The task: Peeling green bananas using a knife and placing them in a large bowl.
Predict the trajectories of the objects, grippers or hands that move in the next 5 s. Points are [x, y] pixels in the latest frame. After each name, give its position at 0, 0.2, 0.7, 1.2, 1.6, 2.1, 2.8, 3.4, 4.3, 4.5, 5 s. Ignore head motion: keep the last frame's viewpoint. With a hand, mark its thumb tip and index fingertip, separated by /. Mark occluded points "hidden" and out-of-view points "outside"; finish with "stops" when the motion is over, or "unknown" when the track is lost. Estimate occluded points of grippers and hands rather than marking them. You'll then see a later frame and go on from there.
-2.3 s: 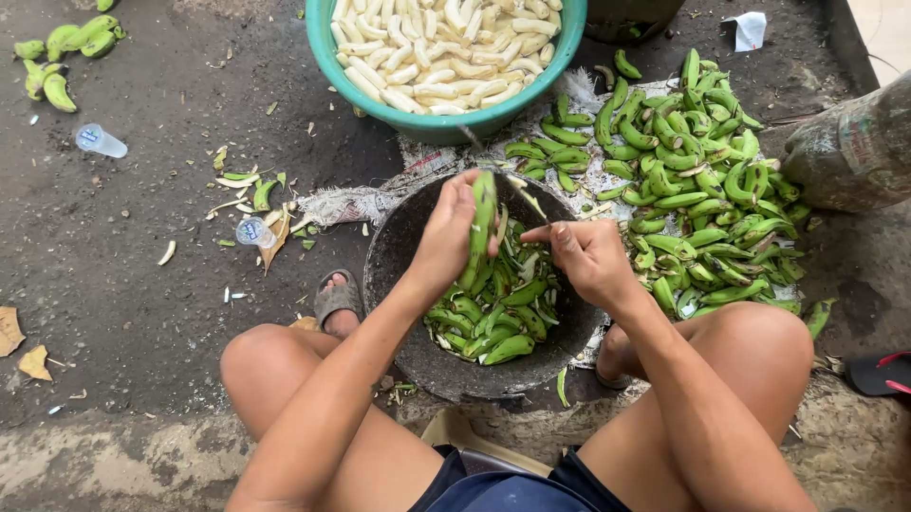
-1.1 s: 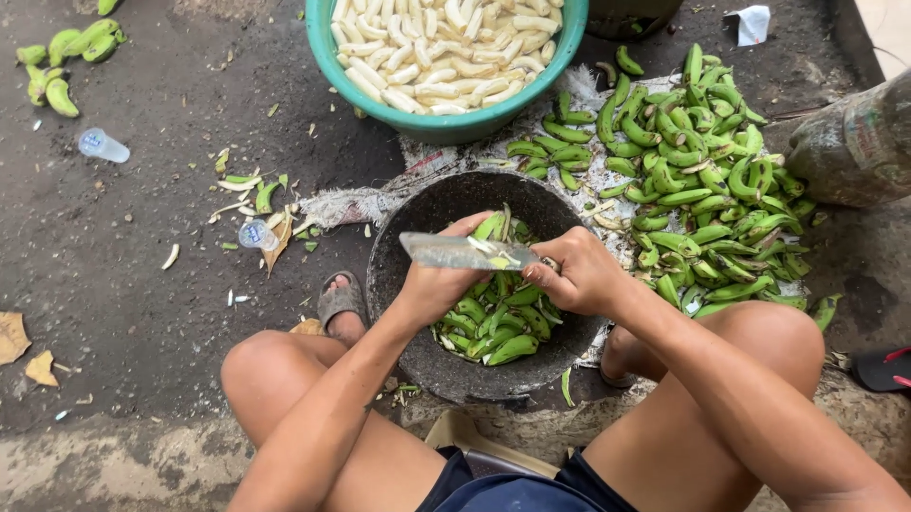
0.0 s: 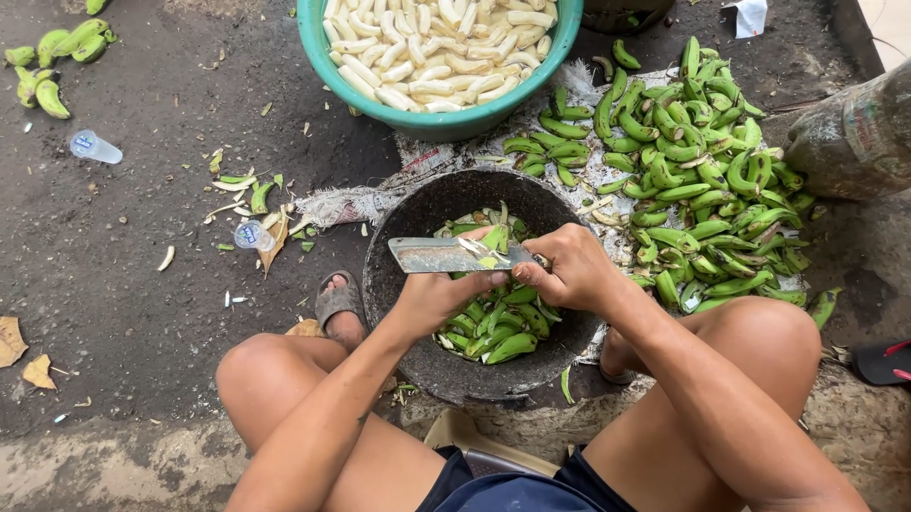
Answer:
large knife: [470, 256] [467, 245] [533, 171] [516, 178] [474, 257] [480, 262] [491, 212] [485, 244] [486, 238] [491, 233] [492, 227]
green banana: [492, 242] [478, 255] [483, 235] [498, 248] [486, 236] [494, 240] [460, 233] [399, 206] [407, 201] [415, 193] [412, 185]
left hand: [504, 274]/[502, 234] [503, 275]/[493, 198] [449, 212]/[439, 230] [509, 254]/[522, 213] [487, 248]/[499, 202] [490, 266]/[503, 223] [472, 242]/[480, 207] [428, 214]/[412, 177] [422, 203]/[422, 181] [430, 197]/[430, 174] [425, 192]/[434, 169]
right hand: [508, 265]/[549, 273] [510, 257]/[547, 279] [515, 247]/[519, 209] [483, 268]/[489, 259] [512, 272]/[549, 285] [513, 272]/[553, 280] [534, 239]/[514, 296] [524, 265]/[508, 318] [522, 258]/[514, 309] [527, 259]/[519, 300] [530, 246]/[522, 292]

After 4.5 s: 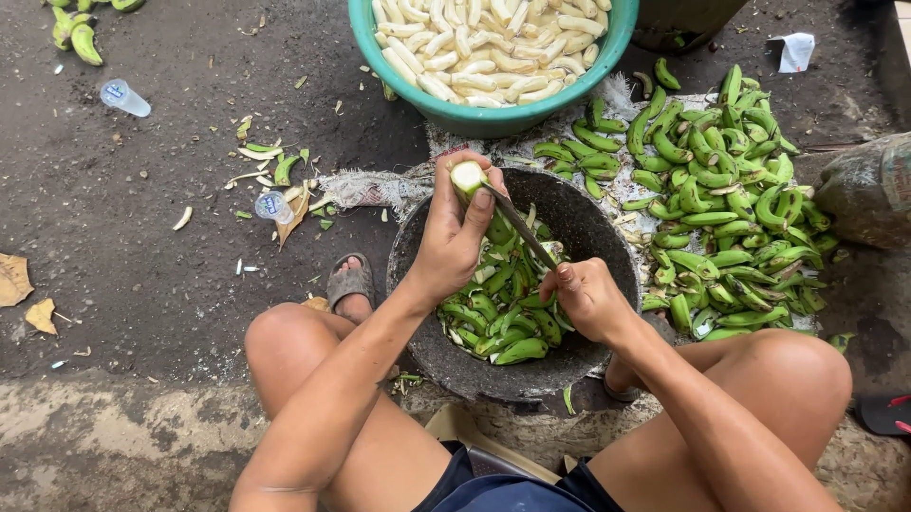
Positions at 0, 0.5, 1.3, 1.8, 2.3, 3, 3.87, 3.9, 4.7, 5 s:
large knife: [525, 233] [527, 227] [569, 169] [549, 174] [546, 179] [550, 166] [609, 165] [616, 161] [525, 241] [529, 245]
green banana: [468, 182] [467, 173] [533, 233] [538, 242] [534, 250] [523, 246] [556, 225] [558, 221] [467, 189] [469, 199]
left hand: [484, 188]/[486, 164] [480, 182]/[491, 160] [544, 247]/[537, 202] [547, 255]/[537, 209] [536, 255]/[543, 218] [516, 222]/[528, 206] [567, 268]/[567, 224] [567, 269]/[559, 213] [491, 192]/[487, 166] [492, 201]/[485, 180]
right hand: [560, 264]/[543, 304] [565, 251]/[548, 296] [516, 253]/[524, 250] [540, 262]/[546, 283] [543, 263]/[551, 270] [551, 251]/[567, 273] [571, 222]/[557, 238] [569, 223]/[559, 230] [573, 270]/[536, 307] [568, 274]/[539, 319]

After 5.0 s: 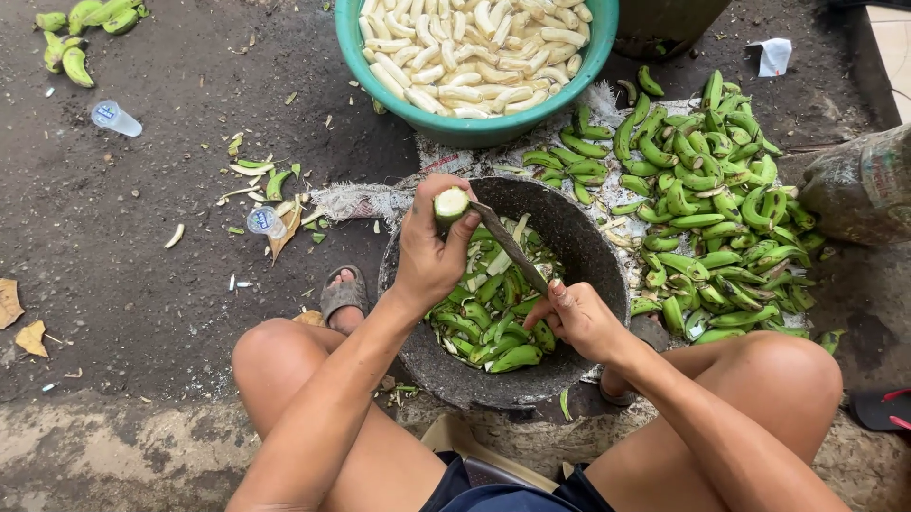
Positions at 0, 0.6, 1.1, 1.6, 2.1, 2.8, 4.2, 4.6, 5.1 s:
large knife: [515, 252] [504, 239] [505, 240] [498, 232] [499, 230] [560, 167] [501, 231] [493, 226] [524, 212]
green banana: [451, 209] [451, 206] [461, 211] [458, 208] [456, 210] [499, 253] [468, 253] [465, 255] [458, 223]
left hand: [474, 210]/[467, 190] [453, 198]/[466, 187] [433, 186]/[456, 178] [422, 185]/[447, 176] [420, 184]/[443, 177] [493, 209]/[504, 208] [459, 210]/[485, 207] [450, 213]/[474, 222] [423, 184]/[454, 180]
right hand: [554, 280]/[528, 325] [545, 264]/[526, 299] [541, 263]/[522, 298] [536, 260]/[512, 300] [542, 249]/[512, 302] [512, 251]/[521, 228] [535, 261]/[561, 286] [524, 256]/[565, 279] [563, 244]/[520, 295]

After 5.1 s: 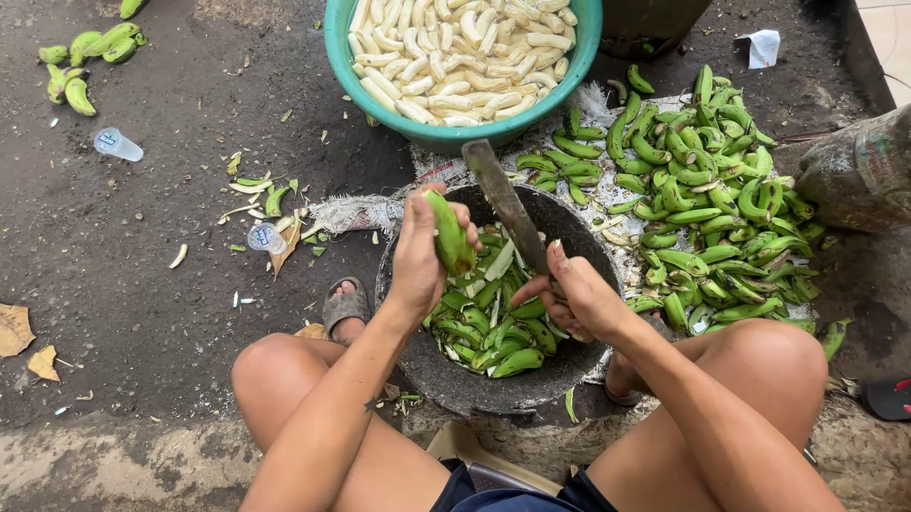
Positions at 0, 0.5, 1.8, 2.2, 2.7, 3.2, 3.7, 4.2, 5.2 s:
large knife: [514, 218] [495, 246] [476, 252] [483, 246] [543, 166] [544, 177] [554, 168] [563, 162] [515, 194]
green banana: [448, 232] [426, 196] [431, 221] [430, 211] [505, 246] [508, 253] [518, 255] [509, 251] [441, 202]
left hand: [411, 195]/[442, 189] [438, 197]/[427, 168] [408, 207]/[424, 186] [411, 200]/[435, 177] [521, 254]/[501, 199] [509, 292]/[506, 217] [522, 289]/[518, 218] [510, 282]/[516, 222] [450, 204]/[435, 183]
right hand: [554, 247]/[515, 300] [539, 272]/[511, 318] [508, 278]/[494, 323] [528, 269]/[501, 314] [505, 254]/[507, 240] [515, 270]/[511, 257] [521, 262]/[529, 273] [527, 254]/[531, 269] [520, 252]/[532, 268]

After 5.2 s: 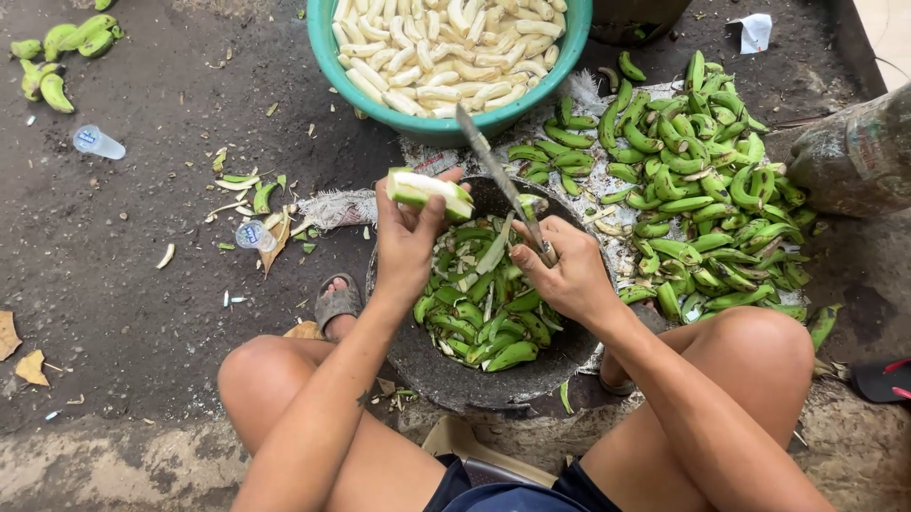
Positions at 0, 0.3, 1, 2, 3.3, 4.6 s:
large knife: [505, 185] [471, 219] [469, 214] [498, 202] [480, 239] [484, 232]
green banana: [430, 195] [430, 197] [425, 196] [439, 211] [456, 239] [422, 204]
left hand: [439, 196]/[423, 175] [456, 212]/[444, 173] [454, 210]/[449, 177] [451, 221]/[455, 183] [451, 223]/[468, 181] [429, 193]/[419, 159]
right hand: [511, 244]/[524, 259] [521, 247]/[541, 289] [516, 242]/[552, 274] [546, 226]/[514, 272] [515, 266]/[567, 271] [531, 258]/[505, 294]

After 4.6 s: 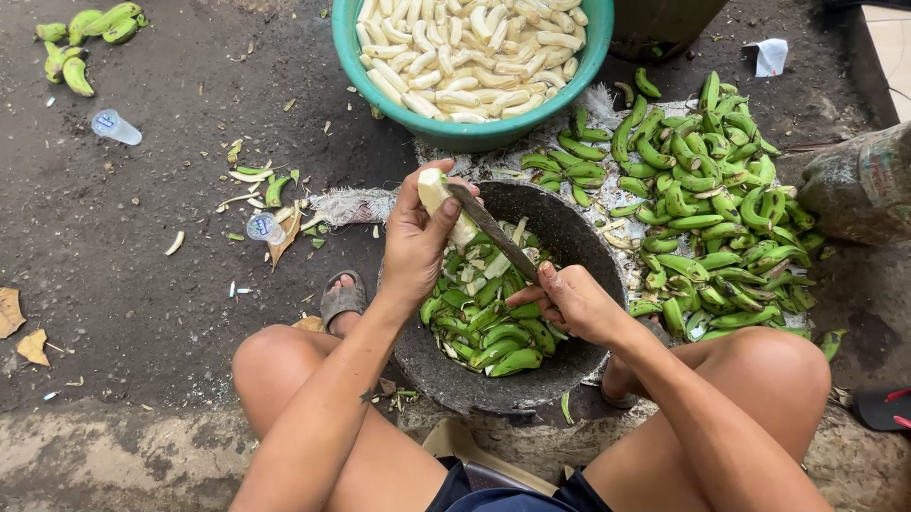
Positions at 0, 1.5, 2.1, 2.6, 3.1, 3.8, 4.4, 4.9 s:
large knife: [498, 238] [490, 225] [521, 221] [552, 186] [583, 168] [584, 160] [563, 168] [576, 189]
green banana: [446, 206] [456, 204] [463, 213] [478, 241] [472, 47] stops
left hand: [452, 196]/[443, 162] [448, 189]/[453, 159] [440, 190]/[466, 184] [460, 216]/[492, 227] [477, 194]/[490, 192] [502, 362]/[507, 327] [504, 346]/[503, 327] [544, 258]/[543, 226]
right hand: [545, 266]/[516, 300] [529, 256]/[515, 300] [557, 254]/[555, 298] [586, 229]/[543, 253] [606, 220]/[551, 240] [605, 217]/[548, 238] [587, 222]/[542, 243] [556, 250]/[547, 248]

